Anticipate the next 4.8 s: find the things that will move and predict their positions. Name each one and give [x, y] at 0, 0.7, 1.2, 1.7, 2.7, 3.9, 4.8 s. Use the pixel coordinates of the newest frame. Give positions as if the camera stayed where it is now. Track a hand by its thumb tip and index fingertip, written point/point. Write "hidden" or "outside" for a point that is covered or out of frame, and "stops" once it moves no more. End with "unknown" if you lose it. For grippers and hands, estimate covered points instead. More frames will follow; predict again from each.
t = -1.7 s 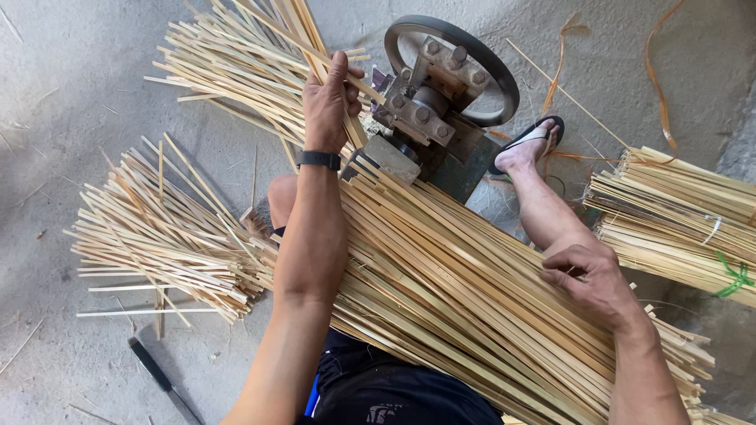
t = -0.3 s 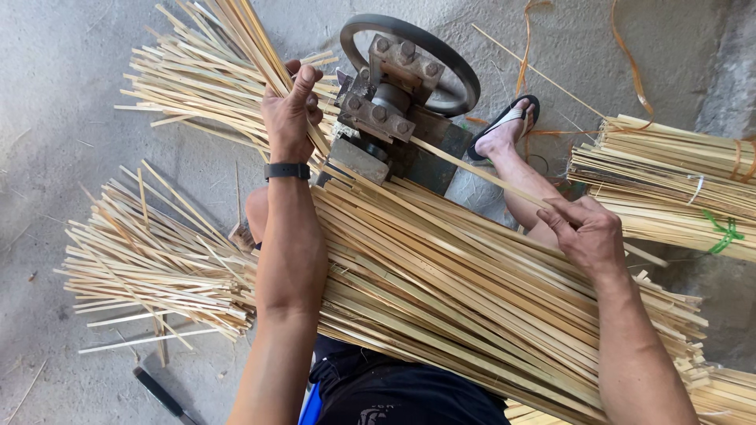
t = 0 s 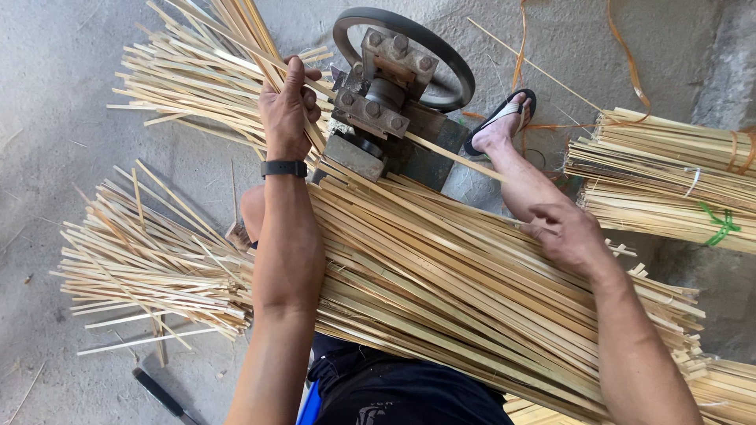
bunch of bamboo strips: [260, 53] [212, 50] [259, 49] [246, 53] [248, 52] [251, 46] [204, 50]
single bamboo strip: hidden [573, 213] [348, 102] [217, 43] hidden hidden hidden
left hand: [292, 60]/[296, 61] [259, 63]/[267, 75] [293, 61]/[296, 65] [276, 60]/[283, 68] [291, 66]/[286, 62] [296, 63]/[287, 59] [251, 63]/[263, 78]
right hand: [524, 226]/[532, 209] [581, 219]/[589, 215] [519, 245]/[525, 230] [525, 257]/[522, 245] [583, 220]/[586, 215] [523, 202]/[529, 189] [579, 219]/[583, 207]

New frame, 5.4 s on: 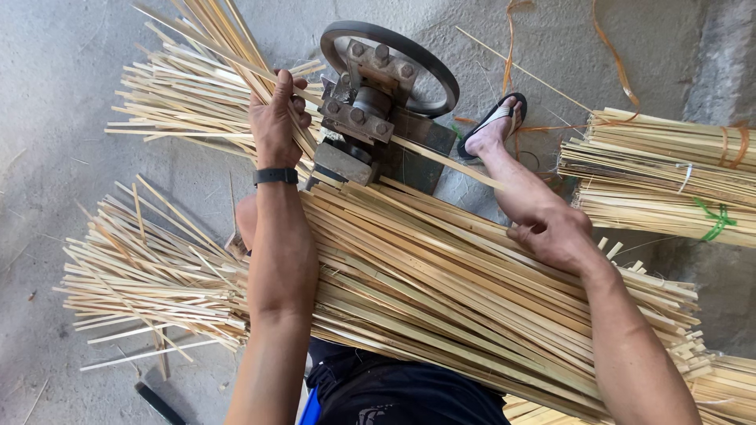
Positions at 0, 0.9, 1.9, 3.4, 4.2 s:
bunch of bamboo strips: [246, 61] [201, 66] [242, 71] [234, 62] [252, 62]
single bamboo strip: hidden hidden hidden [581, 231] [357, 124]
left hand: [283, 74]/[280, 74] [246, 76]/[256, 88] [281, 78]/[274, 72] [269, 75]/[267, 68] [291, 78]/[284, 71]
right hand: [510, 231]/[517, 224] [513, 242]/[525, 225] [541, 223]/[538, 220] [556, 228]/[552, 221] [495, 207]/[503, 181]

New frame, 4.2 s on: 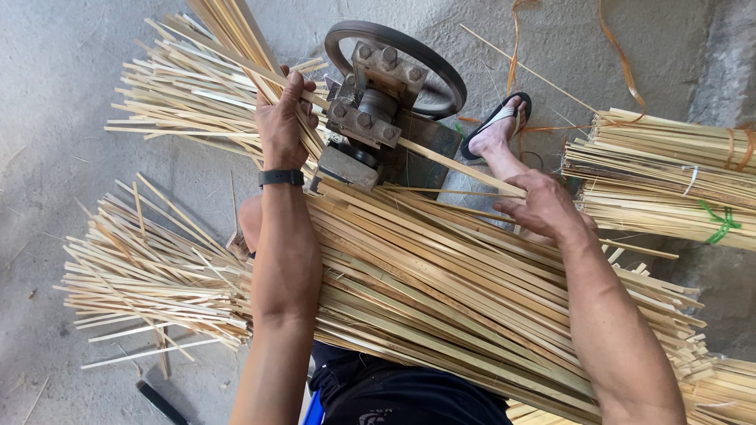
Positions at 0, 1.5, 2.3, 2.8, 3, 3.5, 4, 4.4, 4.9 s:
bunch of bamboo strips: [254, 59] [249, 56] [202, 55] [245, 62] [245, 61] [235, 61] [224, 40] [167, 45] [221, 59]
single bamboo strip: hidden hidden [565, 212] [322, 102] [218, 47] hidden hidden hidden hidden
single bamboo strip: hidden hidden hidden hidden hidden [577, 218] [484, 186] [452, 171] [194, 40]
left hand: [294, 76]/[287, 69] [295, 74]/[288, 70] [258, 75]/[263, 80] [287, 73]/[280, 68] [287, 73]/[280, 67] [281, 72]/[275, 69] [259, 44]/[256, 45] [215, 58]/[222, 65] [261, 67]/[249, 54]
right hand: [497, 207]/[506, 181] [497, 202]/[502, 188] [543, 211]/[550, 202] [513, 233]/[519, 222] [521, 242]/[519, 237] [581, 229]/[581, 214] [522, 214]/[524, 198] [514, 210]/[517, 193] [513, 247]/[512, 237]

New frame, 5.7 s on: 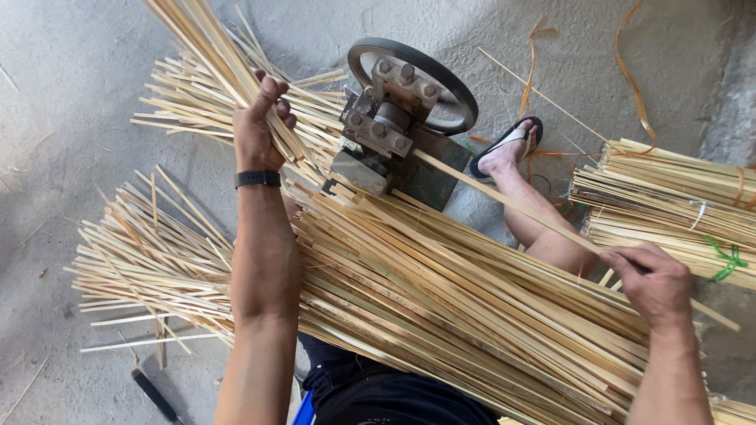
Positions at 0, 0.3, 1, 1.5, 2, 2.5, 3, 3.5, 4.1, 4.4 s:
bunch of bamboo strips: [224, 65] [262, 69] [268, 67] [249, 68] [275, 72] [278, 73] [251, 75] [277, 77] [236, 74] [254, 78]
single bamboo strip: [576, 238] [501, 203] [215, 48] hidden hidden hidden hidden hidden hidden hidden
single bamboo strip: hidden hidden hidden [565, 256] [526, 215] [241, 52] hidden hidden hidden hidden
single bamboo strip: hidden hidden hidden hidden hidden hidden [570, 238] [328, 103] hidden hidden
single bamboo strip: hidden hidden hidden hidden hidden hidden hidden hidden [592, 244] [545, 225]
left hand: [268, 80]/[264, 74] [310, 91]/[297, 89] [297, 81]/[301, 87] [289, 86]/[286, 84] [312, 92]/[307, 82] [309, 88]/[305, 76] [282, 82]/[286, 83] [307, 86]/[303, 77] [270, 84]/[279, 89] [294, 90]/[287, 82]
right hand: [607, 255]/[609, 253] [538, 238]/[545, 221] [525, 259]/[525, 248] [595, 270]/[596, 260] [548, 241]/[557, 224] [548, 265]/[549, 258] [566, 246]/[573, 242] [530, 265]/[535, 255] [625, 268]/[629, 268] [578, 245]/[580, 238]

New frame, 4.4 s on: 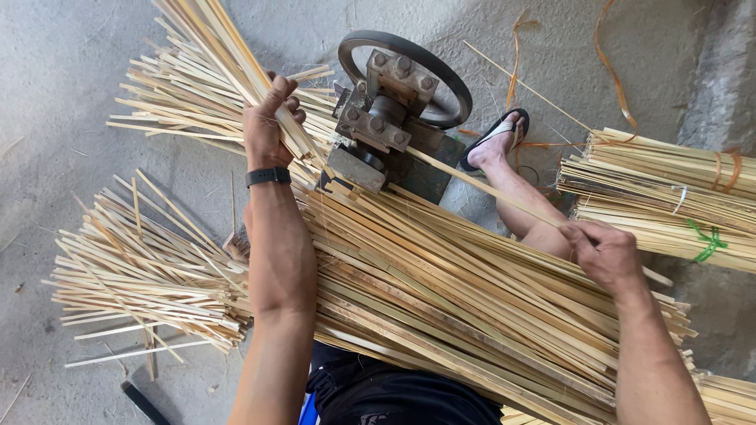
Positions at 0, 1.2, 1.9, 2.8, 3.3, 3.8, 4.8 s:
bunch of bamboo strips: [239, 68] [234, 62] [260, 67] [92, 159] [49, 304] hidden hidden
single bamboo strip: hidden [530, 214] [231, 48] hidden hidden hidden hidden
left hand: [280, 81]/[272, 73] [276, 79]/[271, 76] [292, 79]/[286, 76] [133, 158]/[134, 158] [135, 294]/[101, 338] [131, 132]/[85, 122] [299, 83]/[312, 86]
right hand: [563, 230]/[565, 224] [520, 220]/[526, 205] [517, 249]/[515, 246] [515, 259]/[521, 255] [521, 252]/[530, 248] [510, 265]/[511, 255] [497, 241]/[505, 226]

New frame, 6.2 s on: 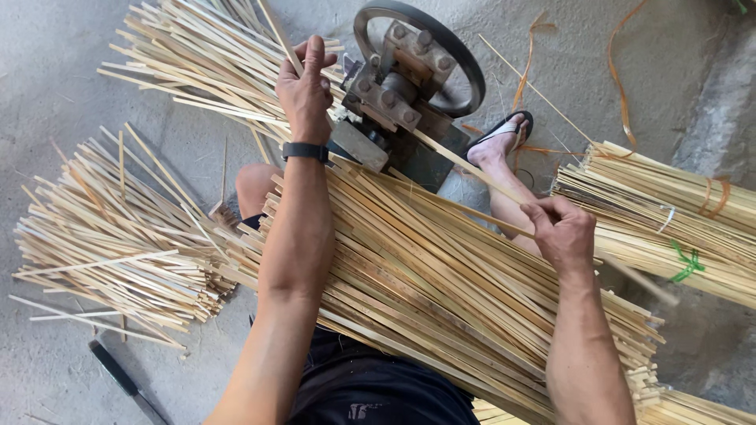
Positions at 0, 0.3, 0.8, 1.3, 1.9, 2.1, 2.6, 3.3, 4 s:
small bunch of bamboo strips: [283, 41] [281, 41] [268, 32] [261, 42] [296, 50] [297, 49] [247, 49] [282, 51] [276, 49]
single bamboo strip: [537, 213] [473, 174] [261, 38] hidden hidden hidden hidden hidden hidden
single bamboo strip: hidden hidden [538, 242] [544, 218] [449, 161] [356, 97] hidden hidden hidden
single bamboo strip: hidden hidden hidden hidden hidden hidden [572, 248] [323, 78] hidden
left hand: [314, 43]/[317, 46] [316, 48]/[316, 58] [290, 47]/[308, 51] [281, 48]/[295, 55] [322, 52]/[328, 58] [318, 50]/[330, 58] [260, 56]/[283, 56] [304, 50]/[319, 65] [300, 49]/[304, 61]
right hand: [527, 208]/[534, 205] [510, 225]/[522, 207] [559, 251]/[559, 241] [578, 246]/[581, 242] [529, 227]/[543, 208] [508, 253]/[512, 243] [576, 252]/[578, 248] [510, 253]/[510, 250] [507, 207]/[511, 198]

